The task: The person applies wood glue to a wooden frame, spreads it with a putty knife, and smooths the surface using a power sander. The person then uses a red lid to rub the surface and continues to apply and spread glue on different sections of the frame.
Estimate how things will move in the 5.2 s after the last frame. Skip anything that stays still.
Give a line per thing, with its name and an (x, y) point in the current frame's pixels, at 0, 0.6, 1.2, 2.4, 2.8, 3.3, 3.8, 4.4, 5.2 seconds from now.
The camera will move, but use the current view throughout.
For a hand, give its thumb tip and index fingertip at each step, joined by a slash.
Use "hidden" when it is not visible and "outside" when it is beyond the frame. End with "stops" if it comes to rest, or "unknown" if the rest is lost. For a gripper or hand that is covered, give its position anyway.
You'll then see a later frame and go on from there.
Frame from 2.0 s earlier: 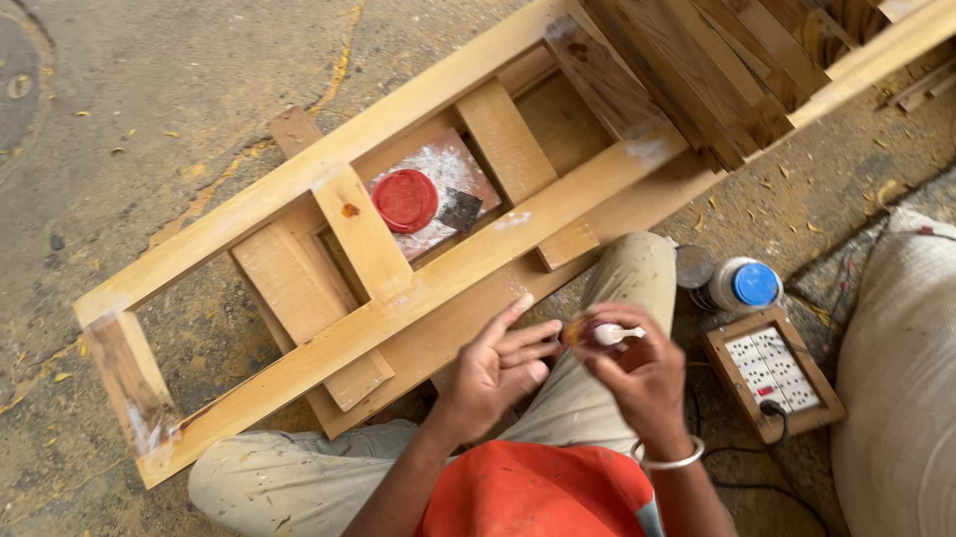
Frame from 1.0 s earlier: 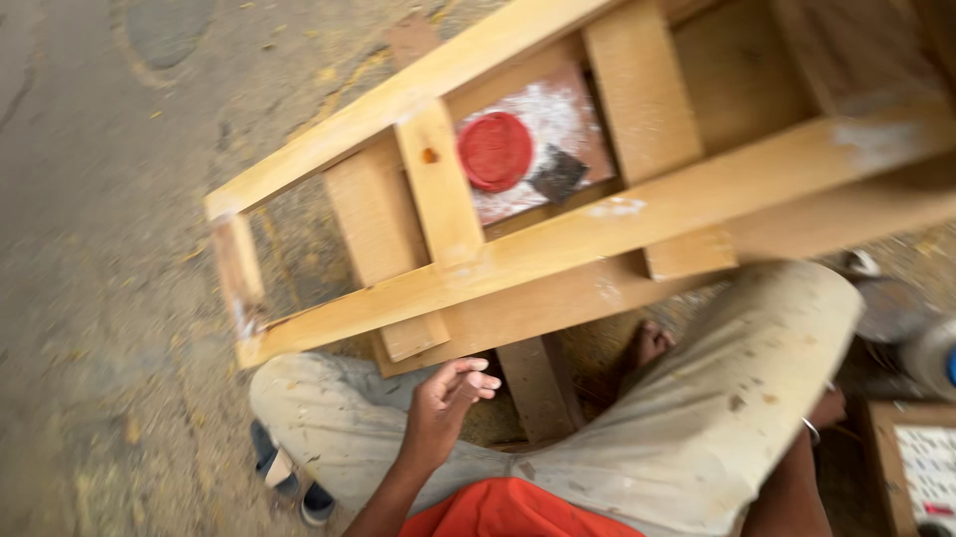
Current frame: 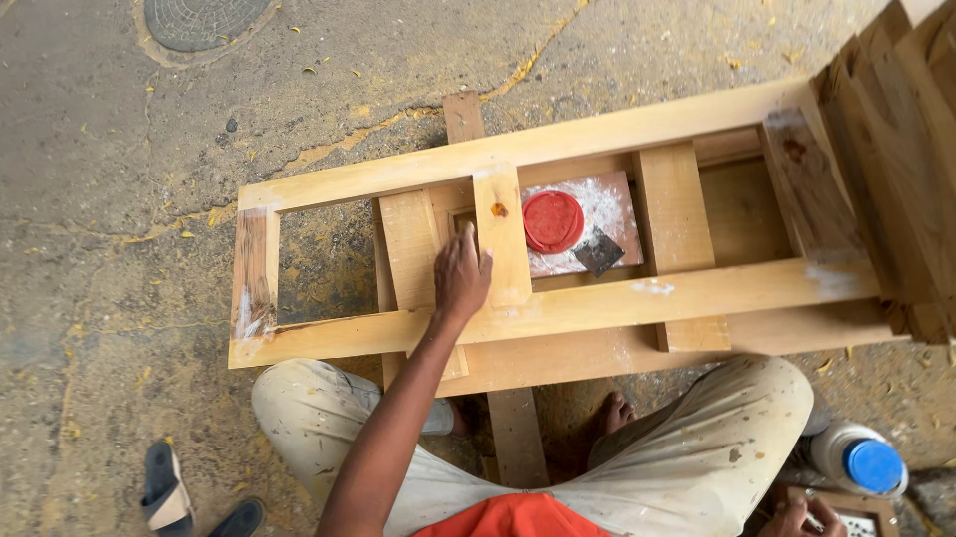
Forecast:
red plastic lid: (551, 221) (536, 208) (581, 194) (525, 212) stops
left hand: (488, 249)/(466, 223) (467, 250)/(462, 241) (473, 250)/(465, 238) (470, 254)/(461, 244) (470, 255)/(458, 244) (469, 253)/(458, 243) (473, 249)/(462, 238) (479, 239)/(476, 232) (462, 255)/(471, 245)
right hand: (790, 473)/(803, 473) (552, 203)/(573, 208) (626, 181)/(631, 201) (537, 195)/(508, 177) (550, 208)/(511, 175) (539, 224)/(515, 182) (488, 247)/(485, 205) (585, 262)/(594, 268) (551, 351)/(541, 353)

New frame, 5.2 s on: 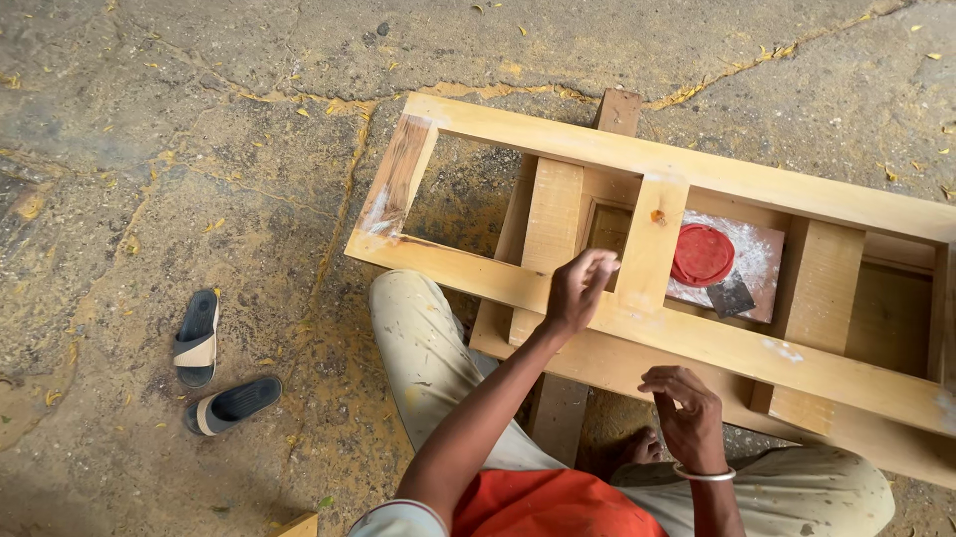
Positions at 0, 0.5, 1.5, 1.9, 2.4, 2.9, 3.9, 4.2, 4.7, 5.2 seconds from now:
red plastic lid: (699, 255) (699, 255) (699, 255) (699, 255) (699, 255) (711, 263) (396, 244) stops
dark metal putty blade: (730, 295) (730, 295) (730, 295) (730, 295) (734, 298) (750, 304) (699, 240) (692, 241) (686, 244) (650, 239)
left hand: (605, 264)/(608, 257) (549, 280)/(552, 278) (515, 263)/(508, 258) (532, 267)/(514, 266) (674, 283)/(666, 271) (708, 246)/(690, 253) (355, 245)/(373, 224) (357, 245)/(375, 222) (359, 250)/(375, 226) (358, 258)/(376, 233)
right hand: (652, 387)/(643, 385) (642, 389)/(633, 384) (685, 304)/(700, 290) (742, 380)/(742, 374) (707, 309)/(745, 298) (705, 317)/(744, 308) (702, 247)/(703, 241) (713, 249)/(699, 240) (710, 248)/(689, 240) (681, 247)/(670, 233)

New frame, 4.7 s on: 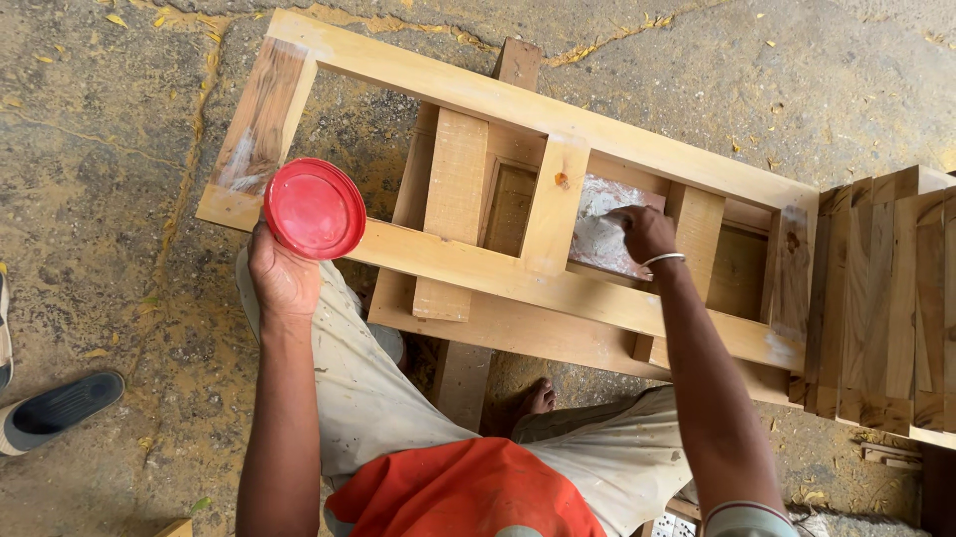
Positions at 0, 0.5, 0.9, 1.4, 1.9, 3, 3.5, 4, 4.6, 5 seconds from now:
red plastic lid: (315, 209) (317, 214) (312, 212) (308, 217) (303, 220) (182, 274) (182, 275) (188, 272) (194, 266) (191, 262)
dark metal putty blade: (617, 219) (606, 215) (447, 246) (426, 245) (439, 261) (285, 254) (345, 273) (401, 286) (304, 268) (415, 298)
left hand: (260, 216)/(280, 185) (259, 226)/(281, 193) (256, 226)/(272, 198) (253, 235)/(270, 206) (251, 240)/(266, 212) (146, 324)/(147, 290) (145, 322)/(147, 293) (153, 316)/(155, 290) (158, 311)/(162, 286) (145, 303)/(151, 269)
right hand: (628, 221)/(610, 213) (614, 222)/(605, 208) (482, 257)/(454, 241) (450, 239)/(422, 240) (476, 249)/(462, 264) (319, 237)/(300, 251) (373, 243)/(357, 265) (439, 266)/(413, 278) (338, 250)/(313, 265) (440, 273)/(421, 298)

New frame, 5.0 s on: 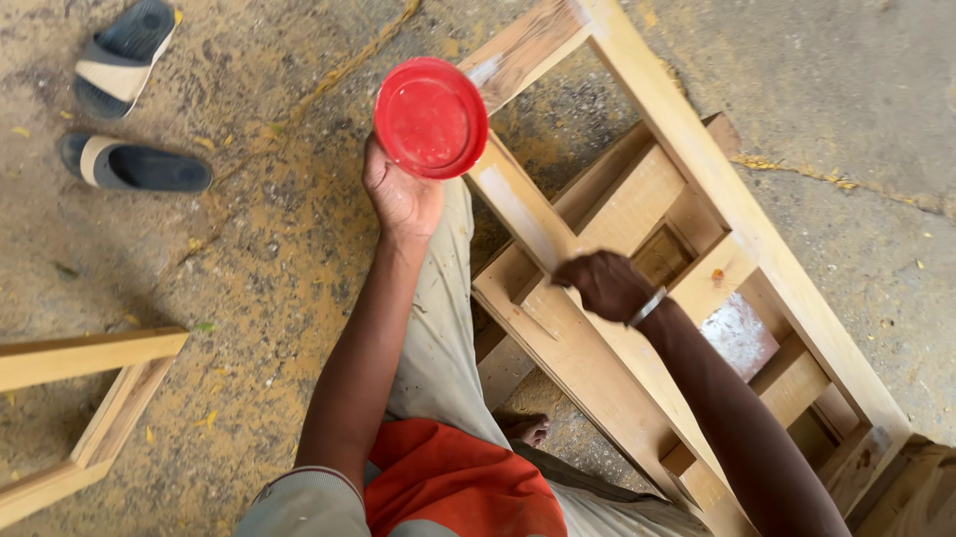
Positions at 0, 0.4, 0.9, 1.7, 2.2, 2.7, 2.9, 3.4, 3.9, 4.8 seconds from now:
red plastic lid: (430, 119) (460, 108) (491, 94) (503, 97) (488, 105) (480, 99) (482, 97) (502, 95) (564, 134) (718, 325)
dark metal putty blade: (560, 279) (694, 364) (724, 401) (653, 325) (645, 331) (678, 337) (710, 364) (729, 386) (734, 372) (734, 372)
left hand: (375, 126)/(396, 100) (411, 112)/(433, 72) (447, 92)/(476, 57) (462, 95)/(489, 66) (444, 103)/(468, 72) (432, 99)/(455, 77) (435, 98)/(457, 72) (460, 85)/(493, 49) (543, 110)/(562, 84) (718, 352)/(719, 335)
right hand: (586, 272)/(553, 280) (698, 381)/(686, 361) (735, 408)/(725, 399) (649, 339)/(648, 323) (674, 332)/(665, 345) (693, 329)/(681, 339) (720, 359)/(712, 379) (740, 376)/(739, 378) (752, 378)/(776, 395) (695, 523)/(694, 513)

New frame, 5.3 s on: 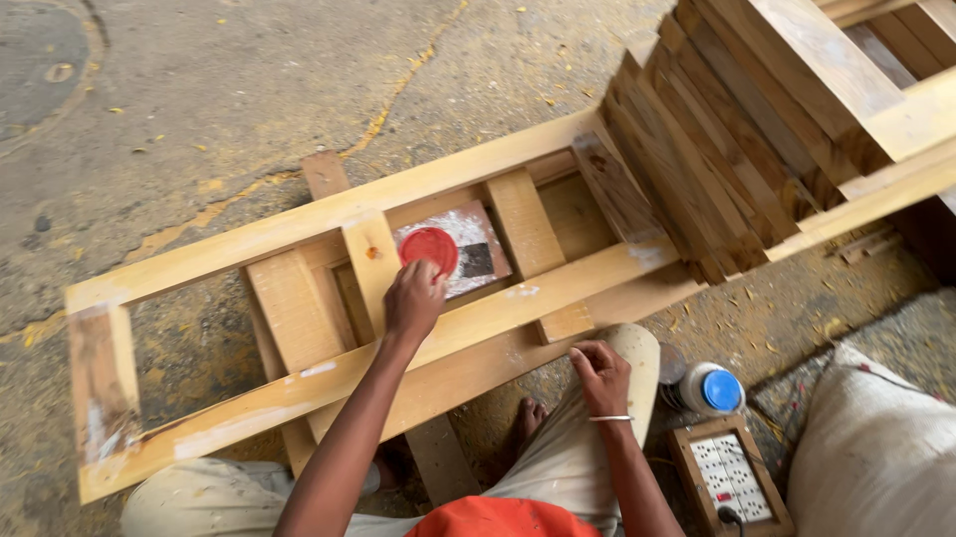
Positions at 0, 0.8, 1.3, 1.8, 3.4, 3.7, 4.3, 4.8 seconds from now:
wooden frame with middle crossbar: (378, 276) (378, 276) (378, 276) (370, 259) (319, 288) (322, 297) stops
green power sander with orange disc: hidden (626, 497) (626, 497) (626, 497) hidden (729, 444) (631, 407) (596, 391)
left hand: (443, 277)/(432, 273) (465, 351)/(447, 294) (462, 348)/(448, 296) (463, 347)/(455, 293) (393, 390)/(389, 335) (514, 406)/(502, 352) (684, 489)/(663, 422) (648, 474)/(626, 413)
right hand: (573, 349)/(574, 347) (647, 396)/(644, 382) (777, 534)/(763, 518) (719, 484)/(699, 457) unknown

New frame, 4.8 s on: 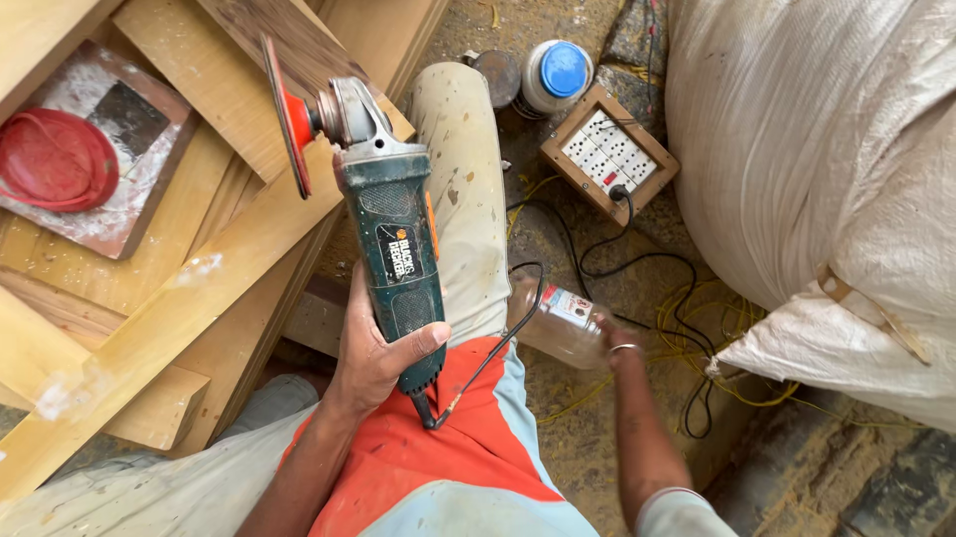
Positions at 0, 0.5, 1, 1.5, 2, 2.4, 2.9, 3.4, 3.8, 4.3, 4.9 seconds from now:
wooden frame with middle crossbar: (30, 351) (30, 351) (30, 351) (30, 351) (30, 351) outside stops
green power sander with orange disc: (390, 231) (385, 243) (312, 275) (176, 364) (337, 224) (371, 103) (345, 56) (342, 51) (332, 44) stops
clear plastic jar with label: (559, 321) (599, 358) hidden hidden hidden hidden hidden hidden hidden hidden hidden
left hand: (446, 327)/(410, 255) (428, 340)/(388, 256) (312, 434)/(317, 334) (202, 456)/(200, 368) (374, 332)/(350, 270) (257, 183)/(237, 181) (256, 194)/(230, 186) (262, 193)/(234, 183) (261, 192)/(232, 181) stops
right hand: (597, 307)/(611, 320) (633, 353)/(642, 363) (366, 225)/(355, 198) (181, 368)/(195, 333) (351, 228)/(355, 199) (369, 115)/(375, 83) (350, 87)/(362, 62) (346, 78)/(360, 53) (339, 79)/(353, 54) (338, 76)/(351, 49) (335, 72)/(347, 46)

